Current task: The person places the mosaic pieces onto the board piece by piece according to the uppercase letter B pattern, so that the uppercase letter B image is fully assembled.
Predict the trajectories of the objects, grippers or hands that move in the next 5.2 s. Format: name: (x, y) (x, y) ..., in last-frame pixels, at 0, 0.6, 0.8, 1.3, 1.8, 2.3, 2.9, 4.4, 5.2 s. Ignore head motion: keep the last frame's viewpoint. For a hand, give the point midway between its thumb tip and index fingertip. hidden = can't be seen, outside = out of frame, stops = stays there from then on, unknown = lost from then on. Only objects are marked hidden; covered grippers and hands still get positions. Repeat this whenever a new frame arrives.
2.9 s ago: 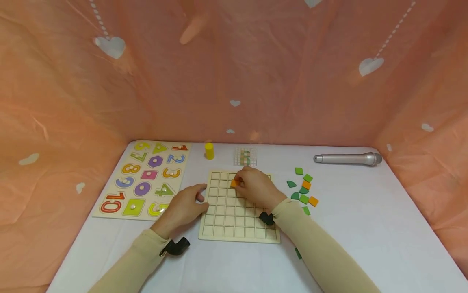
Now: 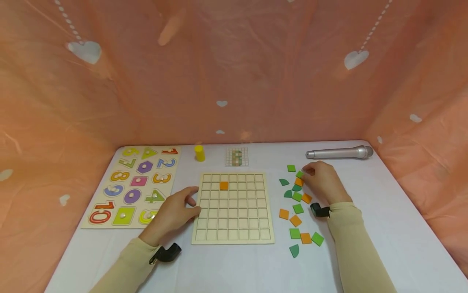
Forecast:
light green square tile: (300, 174) (300, 174) (301, 174) (268, 176) (234, 183) stops
teal quarter-circle tile: (284, 182) (284, 182) (284, 182) (284, 182) (284, 182) (284, 182) (284, 182) (283, 181) (255, 181)
right hand: (301, 173) (302, 175) (301, 175) (269, 177) (234, 184) (233, 184) (233, 185) (280, 184) (251, 184)

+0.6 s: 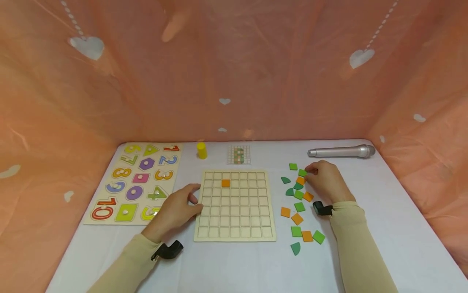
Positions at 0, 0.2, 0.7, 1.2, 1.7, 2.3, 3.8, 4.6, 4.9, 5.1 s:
light green square tile: (302, 173) (303, 173) (270, 175) (236, 181) stops
teal quarter-circle tile: (285, 180) (285, 180) (285, 180) (285, 180) (285, 180) (285, 180) (285, 180) (257, 179) (248, 179) (244, 181)
right hand: (304, 174) (303, 174) (271, 175) (236, 182) (234, 183) (235, 183) (282, 182) (253, 183) (242, 183) (240, 184)

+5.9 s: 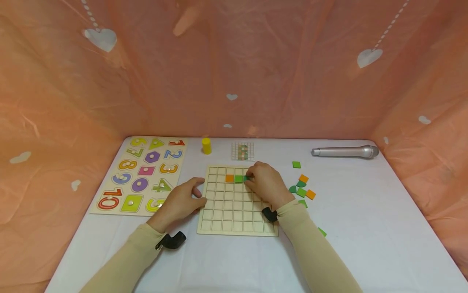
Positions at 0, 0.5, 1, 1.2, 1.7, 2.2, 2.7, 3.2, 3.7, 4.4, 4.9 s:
right hand: (243, 180) (243, 181) (245, 179) (243, 180) (248, 178) (294, 181) (309, 183) (308, 183) (306, 180) (299, 176) (309, 176)

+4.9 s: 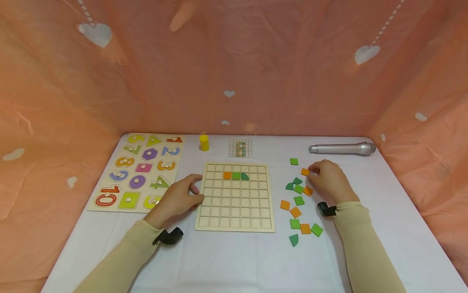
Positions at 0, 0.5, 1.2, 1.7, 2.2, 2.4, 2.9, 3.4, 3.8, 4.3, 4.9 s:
orange square tile: (305, 172) (298, 173) (249, 183) (245, 184) stops
right hand: (307, 173) (299, 175) (250, 184) (244, 185) (243, 187) (243, 187) (245, 184) (279, 179) (293, 180) (292, 181) (289, 180)

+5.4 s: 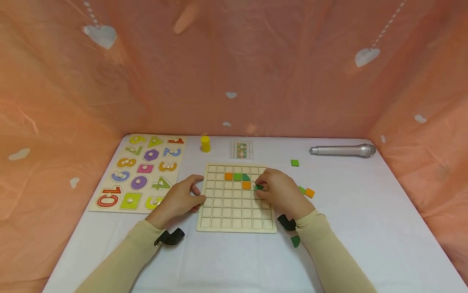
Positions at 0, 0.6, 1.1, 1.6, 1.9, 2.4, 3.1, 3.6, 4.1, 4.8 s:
teal quarter-circle tile: (259, 187) (246, 192) stops
light green square tile: (301, 190) (301, 190) (301, 190) (301, 190) (301, 190) (301, 190) (301, 190) (300, 189) (279, 184) (237, 192)
right hand: (255, 190) (241, 195) (243, 194) (247, 192) (247, 192) (263, 188) (307, 192) (300, 192) (280, 186) (237, 195)

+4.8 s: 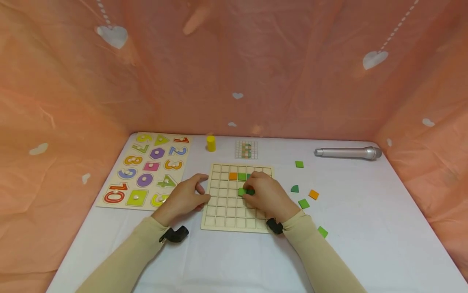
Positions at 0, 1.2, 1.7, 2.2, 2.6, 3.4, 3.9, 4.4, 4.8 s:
light green square tile: (303, 203) (303, 203) (303, 203) (303, 203) (303, 203) (281, 192) (240, 184) (233, 184) (232, 184)
right hand: (241, 195) (240, 194) (246, 191) (291, 193) (302, 201) (280, 194) (238, 186) (231, 185) (230, 185)

